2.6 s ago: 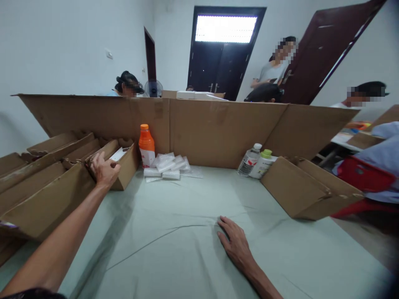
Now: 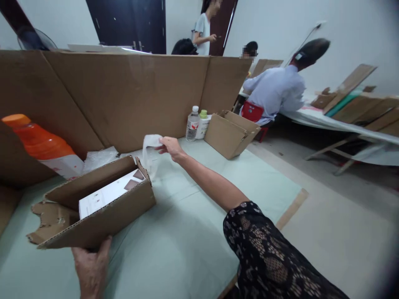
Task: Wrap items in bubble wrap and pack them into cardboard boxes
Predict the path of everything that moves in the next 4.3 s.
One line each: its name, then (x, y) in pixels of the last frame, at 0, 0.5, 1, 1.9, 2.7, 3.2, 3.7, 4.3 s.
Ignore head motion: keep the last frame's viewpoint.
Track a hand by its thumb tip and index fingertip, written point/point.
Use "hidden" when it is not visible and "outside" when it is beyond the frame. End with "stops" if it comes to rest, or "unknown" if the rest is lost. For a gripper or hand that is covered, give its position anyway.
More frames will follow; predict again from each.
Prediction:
cardboard box holding a white carton: (100, 206) (94, 211) (95, 211) (107, 193) (104, 196) stops
bubble wrap sheet: (151, 151) (175, 159) (175, 159) (175, 159) (179, 255) (165, 242) (164, 243) (188, 171)
bubble wrap sheet: hidden (147, 168) (132, 139) (132, 147) stops
left hand: (112, 232)/(84, 227) (112, 233)/(81, 225) (112, 228)/(79, 229) (100, 228)/(88, 226) (136, 276)/(99, 237) outside/(136, 278) outside (93, 249)/(86, 243)
right hand: (160, 140)/(160, 145) (160, 173)/(163, 164) (140, 145)/(141, 138) (169, 177)/(159, 169) (196, 272)/(186, 253) (160, 206)/(158, 205) (180, 297)/(169, 271) (198, 152)/(196, 152)

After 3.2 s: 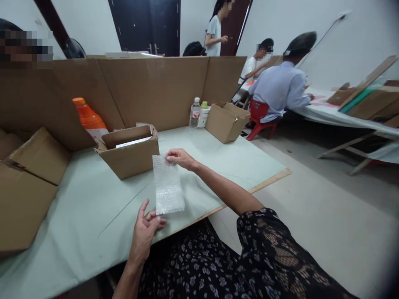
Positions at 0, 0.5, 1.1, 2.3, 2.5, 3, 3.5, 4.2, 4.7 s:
bubble wrap sheet: (168, 184) (167, 190) (189, 147) (187, 152) (187, 152) (187, 152) (187, 152) (175, 188) (172, 192)
bubble wrap sheet: (148, 128) (148, 128) (148, 128) (182, 167) (185, 170) (190, 194) (168, 197) (175, 213) (172, 207)
left hand: (160, 213)/(148, 200) (165, 216)/(163, 213) (123, 182)/(117, 183) (173, 190)/(156, 177) (168, 192)/(159, 183) (177, 209)/(176, 208) (170, 212)/(166, 208) (174, 221)/(175, 221) (167, 211)/(158, 205)
right hand: (166, 158)/(165, 158) (175, 213)/(169, 201) (196, 129)/(195, 130) (182, 155)/(179, 154) (184, 161)/(181, 158) (210, 172)/(201, 168) (182, 160)/(180, 154) (179, 190)/(175, 186) (180, 191)/(175, 191)

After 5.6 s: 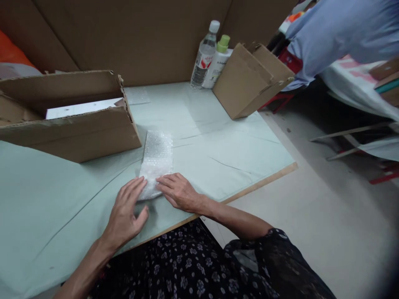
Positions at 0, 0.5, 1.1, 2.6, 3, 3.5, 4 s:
bubble wrap sheet: (156, 162) (157, 160) (157, 171) (138, 192) (122, 189) (139, 182) (137, 194)
bubble wrap sheet: (155, 169) (157, 165) (157, 176) (138, 192) (123, 189) (139, 182) (137, 194)
left hand: (146, 201)/(148, 180) (149, 178)/(152, 166) (148, 192)/(153, 180) (134, 194)/(133, 186) (126, 187)/(124, 183) (142, 196)/(127, 176) (132, 197)/(136, 187)
right hand: (162, 191)/(155, 187) (166, 196)/(161, 187) (166, 189)/(160, 184) (146, 186)/(144, 185) (133, 204)/(130, 192) (127, 198)/(135, 172) (136, 196)/(133, 175)

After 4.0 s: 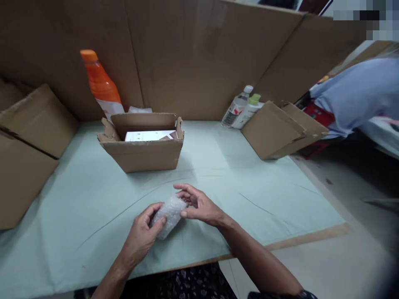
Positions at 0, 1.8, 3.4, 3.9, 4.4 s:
cardboard box holding a white carton: (145, 144) (134, 144) (176, 163) (223, 161) (347, 187)
bubble wrap sheet: (169, 215) hidden (146, 165) (146, 165) hidden
bubble wrap sheet: (169, 215) hidden (146, 165) (146, 165) hidden
left hand: (166, 216)/(168, 207) (110, 157)/(104, 149) (146, 193)/(136, 173) unknown
right hand: (175, 216)/(170, 195) (106, 139)/(113, 136) (205, 186)/(208, 159) (243, 197)/(254, 162) (337, 209)/(374, 209)

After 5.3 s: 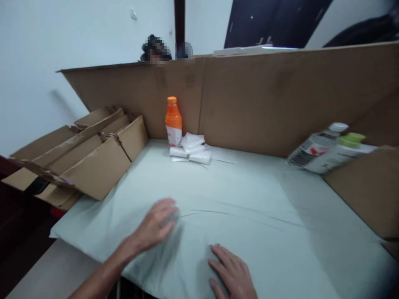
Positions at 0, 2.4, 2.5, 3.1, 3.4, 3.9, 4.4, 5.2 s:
cardboard box holding purple-edged packs: (92, 166) hidden (176, 182) (191, 162) stops
bubble wrap sheet: (222, 155) (248, 200) (255, 209) (255, 209) (252, 209) (213, 226) (189, 218) (173, 224)
right hand: (219, 274)/(211, 259) (275, 222)/(265, 218) (277, 241)/(267, 228) (211, 189)/(214, 172) (222, 198)/(223, 184) (198, 240)/(193, 230) (177, 230)/(171, 221) (200, 218)/(198, 213)

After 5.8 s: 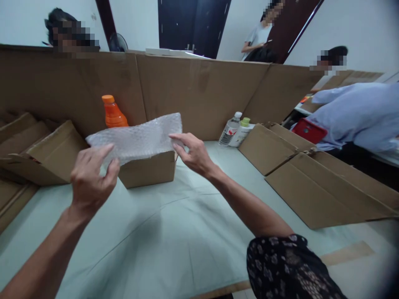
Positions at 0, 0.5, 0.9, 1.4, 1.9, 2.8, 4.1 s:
cardboard box holding purple-edged packs: (147, 166) (147, 166) (147, 166) (146, 160) (138, 191) (165, 178) (254, 152)
bubble wrap sheet: (136, 140) (146, 150) stops
left hand: (118, 162)/(116, 150) (135, 145)/(118, 151) (137, 151)/(132, 159) (125, 171)/(115, 161) (115, 208)/(105, 197) (148, 199)/(142, 190) (244, 188)/(243, 175)
right hand: (175, 147)/(167, 141) (170, 150)/(170, 155) (158, 142)/(170, 150) (171, 167)/(171, 153) (176, 195)/(175, 173) (196, 206)/(202, 169) (255, 187)/(257, 178)

